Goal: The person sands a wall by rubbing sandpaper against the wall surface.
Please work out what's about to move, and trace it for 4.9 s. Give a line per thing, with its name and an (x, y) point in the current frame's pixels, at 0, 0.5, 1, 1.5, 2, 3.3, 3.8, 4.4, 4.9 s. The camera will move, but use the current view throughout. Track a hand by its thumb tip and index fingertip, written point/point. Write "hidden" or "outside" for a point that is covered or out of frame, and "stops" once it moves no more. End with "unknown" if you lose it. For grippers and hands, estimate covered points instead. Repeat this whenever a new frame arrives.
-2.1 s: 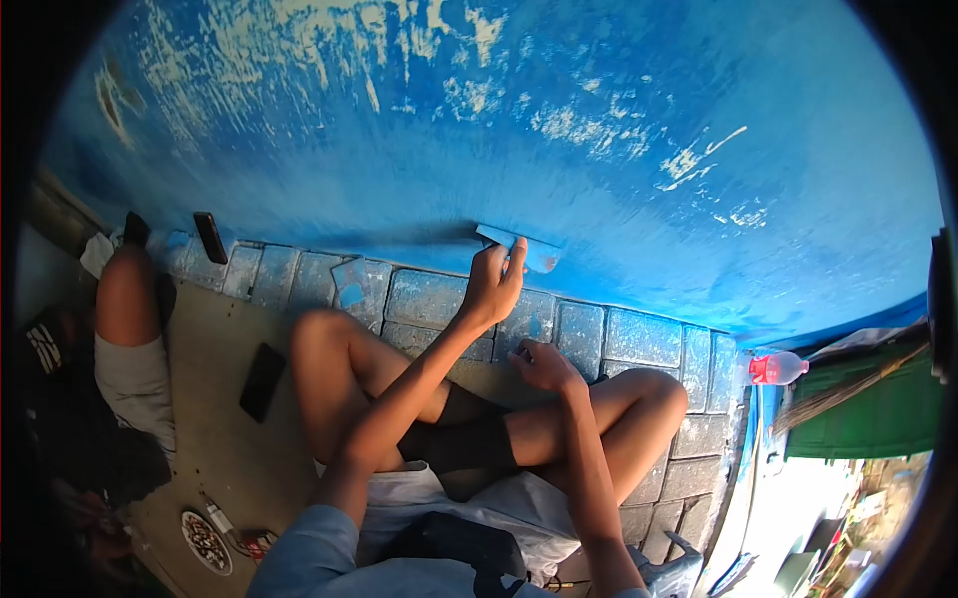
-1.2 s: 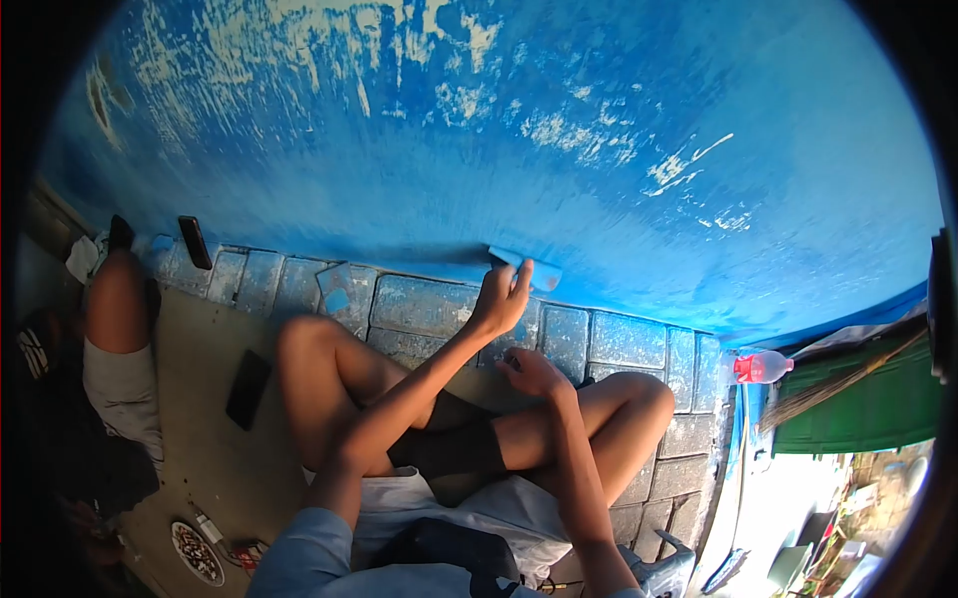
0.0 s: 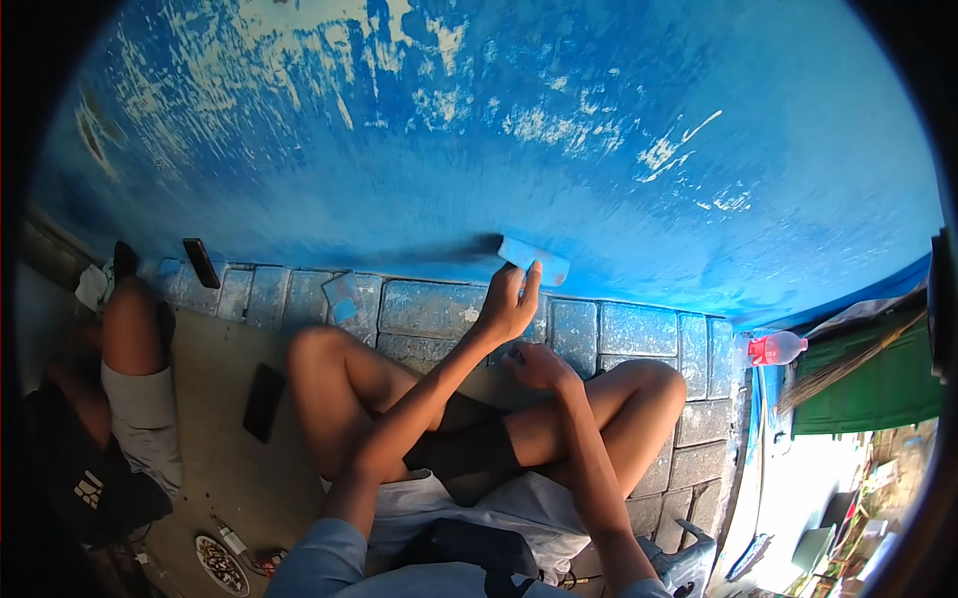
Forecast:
left hand: (539, 267)/(532, 279) (538, 268)/(534, 279) (543, 276)/(538, 280) (548, 280)/(541, 280) (546, 283)/(536, 287) (553, 273)/(539, 281) (550, 279)/(538, 285) (559, 271)/(550, 275) (560, 271)/(552, 270)

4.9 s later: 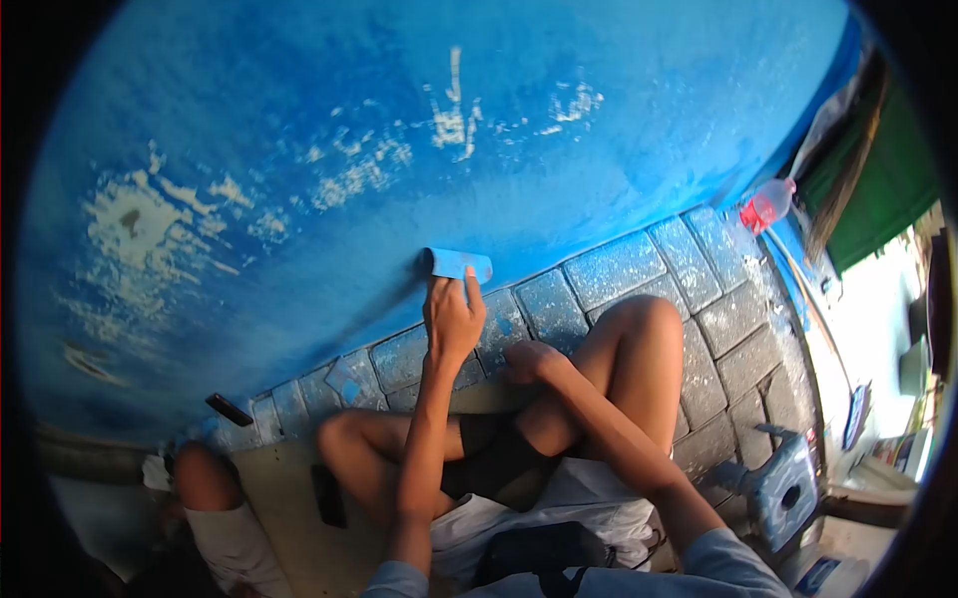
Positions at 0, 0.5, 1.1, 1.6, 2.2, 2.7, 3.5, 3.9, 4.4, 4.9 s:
blue sandpaper sheet: (457, 265) (467, 266) (461, 256) (482, 265) (485, 262) (488, 277) (477, 254) (485, 275) (486, 280) (484, 267)
left hand: (472, 272)/(471, 273) (478, 275)/(474, 279) (477, 266)/(471, 270) (496, 273)/(489, 276) (498, 268)/(492, 268) (501, 286)/(495, 290) (490, 259)/(486, 266) (497, 286)/(491, 287) (498, 294)/(491, 295) (498, 280)/(492, 286)

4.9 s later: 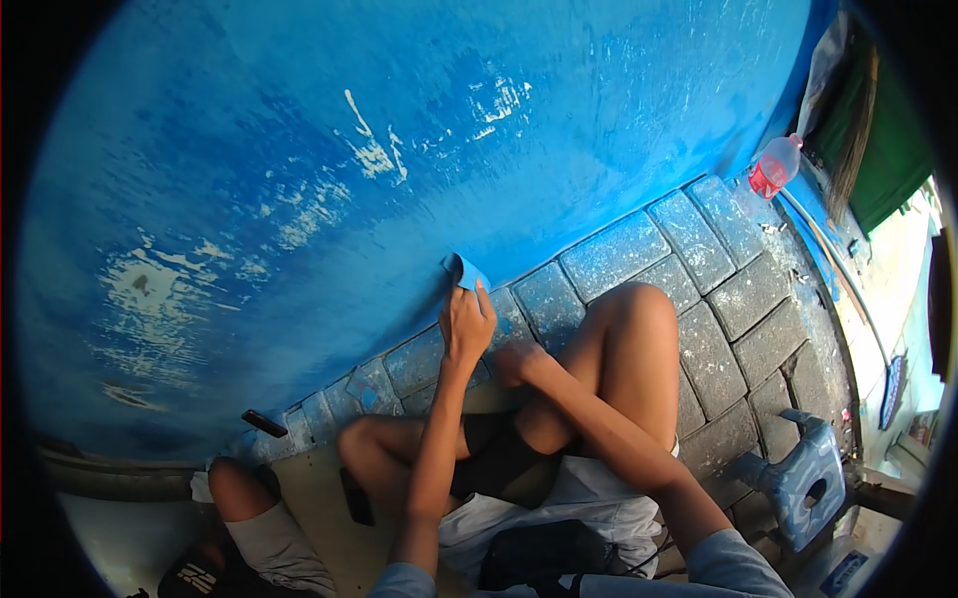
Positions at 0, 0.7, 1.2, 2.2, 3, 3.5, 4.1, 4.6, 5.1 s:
blue sandpaper sheet: (467, 272) (473, 282) (456, 265) (461, 265) (461, 271) (415, 286) (444, 279) (427, 278) (422, 275)
left hand: (481, 284)/(478, 289) (483, 291)/(482, 293) (466, 273)/(466, 282) (478, 273)/(477, 279) (475, 283)/(474, 290) (430, 294)/(433, 300) (459, 297)/(458, 308) (444, 296)/(443, 301) (440, 292)/(444, 296)

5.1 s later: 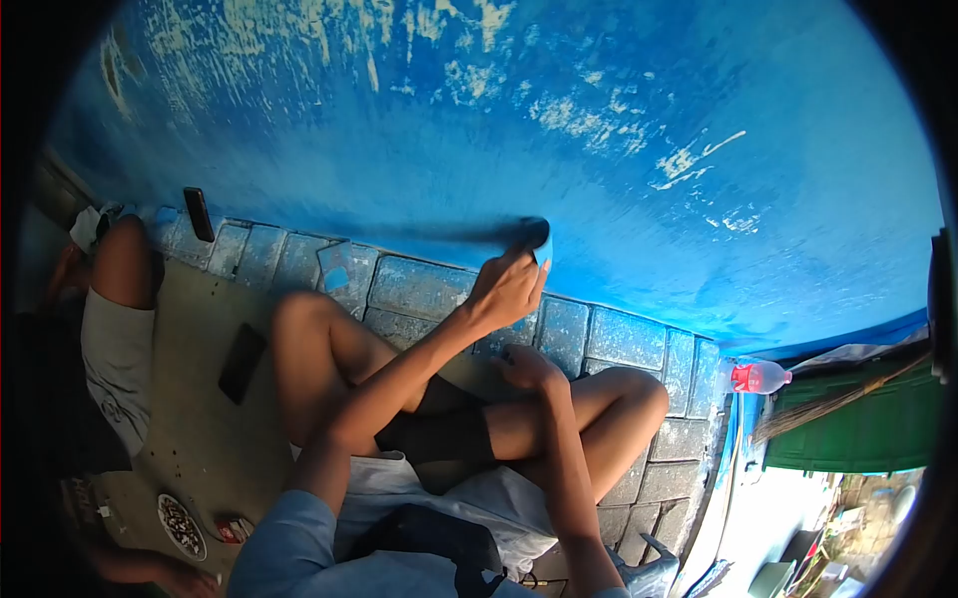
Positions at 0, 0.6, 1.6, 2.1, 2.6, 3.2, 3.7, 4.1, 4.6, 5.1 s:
blue sandpaper sheet: (539, 239) (525, 257) (497, 249) (501, 251) (507, 241) (511, 256) (514, 256) (520, 245) (528, 255) (530, 258)
left hand: (545, 268)/(537, 271) (520, 282)/(515, 283) (503, 270)/(497, 275) (503, 271)/(493, 280) (513, 266)/(504, 271) (514, 279)/(506, 285) (515, 279)/(506, 284) (526, 273)/(515, 277) (528, 283)/(519, 288) (533, 284)/(520, 290)

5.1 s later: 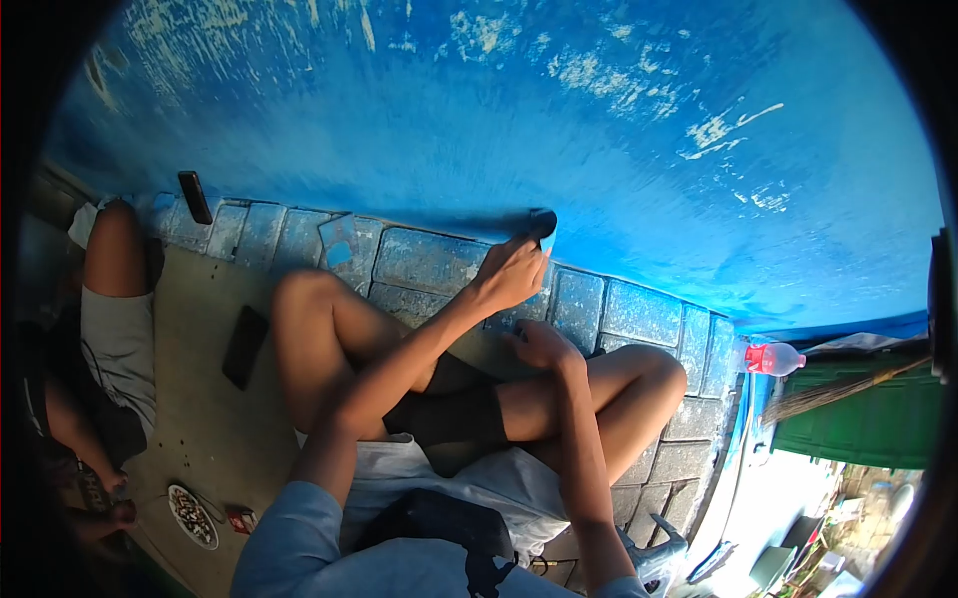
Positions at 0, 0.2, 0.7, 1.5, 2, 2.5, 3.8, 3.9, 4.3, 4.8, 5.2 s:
blue sandpaper sheet: (545, 229) (541, 233) (542, 237) (553, 215) (556, 214) (557, 205) (575, 221) (571, 238) (568, 215) (570, 207) (566, 207)
left hand: (547, 257)/(534, 263) (543, 260)/(529, 267) (537, 267)/(527, 270) (559, 246)/(549, 252) (566, 244)/(558, 247) (565, 234)/(558, 238) (573, 254)/(565, 257) (561, 265)/(552, 269) (563, 252)/(557, 249) (572, 236)/(566, 237) (573, 243)/(564, 243)

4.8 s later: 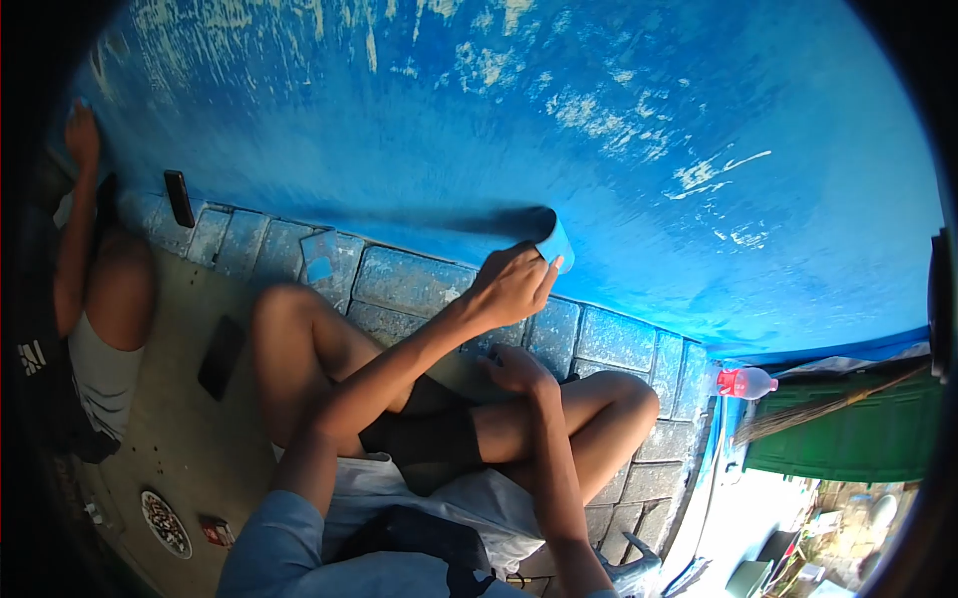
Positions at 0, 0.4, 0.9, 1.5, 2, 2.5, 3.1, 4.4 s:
blue sandpaper sheet: (552, 238) (549, 238) (551, 255) (553, 264) (536, 263) (517, 259) (502, 253) (498, 232)
left hand: (553, 267)/(547, 267) (553, 273)/(544, 273) (551, 285)/(550, 283) (543, 294)/(535, 299) (527, 294)/(521, 296) (514, 282)/(507, 281) (501, 276)/(495, 276) (507, 247)/(500, 253)

